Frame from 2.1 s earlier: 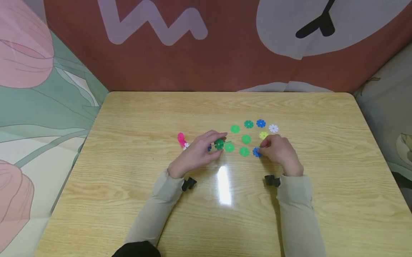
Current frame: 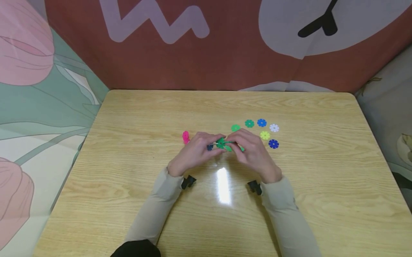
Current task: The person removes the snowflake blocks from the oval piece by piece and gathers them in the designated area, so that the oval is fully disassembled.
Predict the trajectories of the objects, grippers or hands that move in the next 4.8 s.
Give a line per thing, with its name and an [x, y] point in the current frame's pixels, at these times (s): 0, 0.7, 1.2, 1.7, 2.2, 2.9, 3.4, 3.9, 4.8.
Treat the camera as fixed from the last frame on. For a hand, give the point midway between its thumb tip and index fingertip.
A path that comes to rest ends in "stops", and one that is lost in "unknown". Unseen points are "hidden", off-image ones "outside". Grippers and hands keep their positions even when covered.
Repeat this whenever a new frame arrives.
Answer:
dark green snowflake block: [229, 142] [246, 132] [270, 124] [290, 122] [290, 134] [288, 139] stops
dark green snowflake block: [221, 143] [221, 141] [221, 142] [222, 143] [222, 143] [222, 143] [223, 143] [224, 140] [229, 138]
right hand: [228, 143] [245, 133] [269, 123] [292, 119] [293, 133] [292, 140] [278, 130] [225, 144] [230, 140]

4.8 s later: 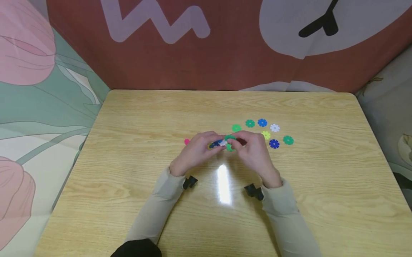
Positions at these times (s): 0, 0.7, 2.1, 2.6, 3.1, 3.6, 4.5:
dark green snowflake block: [230, 138] [231, 135] [267, 129] [279, 148] [276, 156] stops
left hand: [229, 143] [228, 142] [225, 141] [225, 141] [225, 141] [225, 136] [231, 146]
right hand: [230, 140] [230, 138] [267, 130] [281, 149] [278, 157] [261, 140] [231, 148]

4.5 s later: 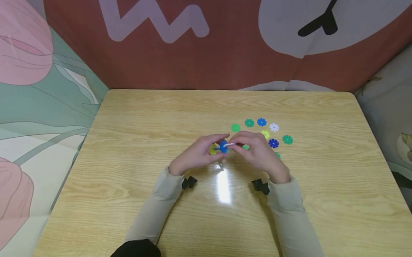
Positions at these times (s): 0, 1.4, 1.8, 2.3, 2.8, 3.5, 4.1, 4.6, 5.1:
white snowflake block: [230, 144] [235, 136] [247, 130] [240, 130] [230, 134] [227, 135] stops
blue snowflake block: [223, 146] [223, 142] [222, 142] [221, 142] [221, 143] [221, 143] [221, 139] [223, 140] [226, 138]
right hand: [230, 148] [234, 138] [246, 131] [240, 131] [232, 133] [231, 134] [222, 140] [221, 144] [226, 141]

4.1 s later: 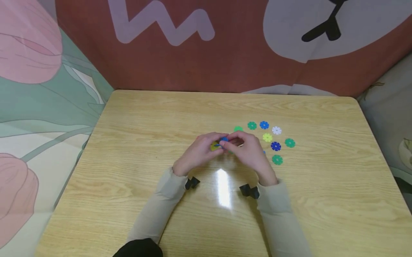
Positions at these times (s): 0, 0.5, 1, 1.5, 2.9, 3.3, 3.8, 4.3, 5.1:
blue snowflake block: [225, 140] [227, 142] [230, 140] [230, 140] [230, 137] [235, 133] [239, 133] [257, 132] [303, 146]
right hand: [225, 142] [225, 145] [229, 143] [229, 142] [229, 139] [235, 135] [237, 135] [257, 135] [306, 143]

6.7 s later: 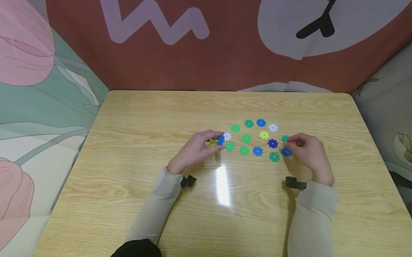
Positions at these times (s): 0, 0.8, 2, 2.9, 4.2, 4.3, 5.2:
blue snowflake block: [221, 140] [228, 149] [231, 142] [231, 140] [232, 144] [232, 142] [249, 133]
left hand: [226, 141] [230, 143] [230, 148] [231, 148] [231, 151] [231, 150] [228, 143]
right hand: [289, 142] [229, 150] [231, 145] [231, 143] [231, 147] [231, 145] [248, 135]

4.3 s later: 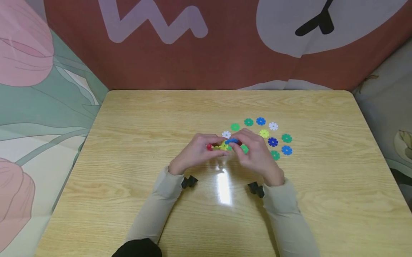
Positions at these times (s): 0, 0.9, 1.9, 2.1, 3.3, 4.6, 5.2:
chain of interlocked colorful snowflake blocks: [216, 147] [213, 141] [211, 140] [211, 140] [214, 142] [218, 144] [219, 144]
blue snowflake block: [232, 141] [248, 132] [232, 157] [231, 159] [232, 162] stops
left hand: [231, 149] [227, 142] [225, 141] [225, 140] [227, 142] [225, 145] [223, 145]
right hand: [230, 144] [248, 134] [235, 158] [234, 160] [231, 139] [226, 144] [228, 143]

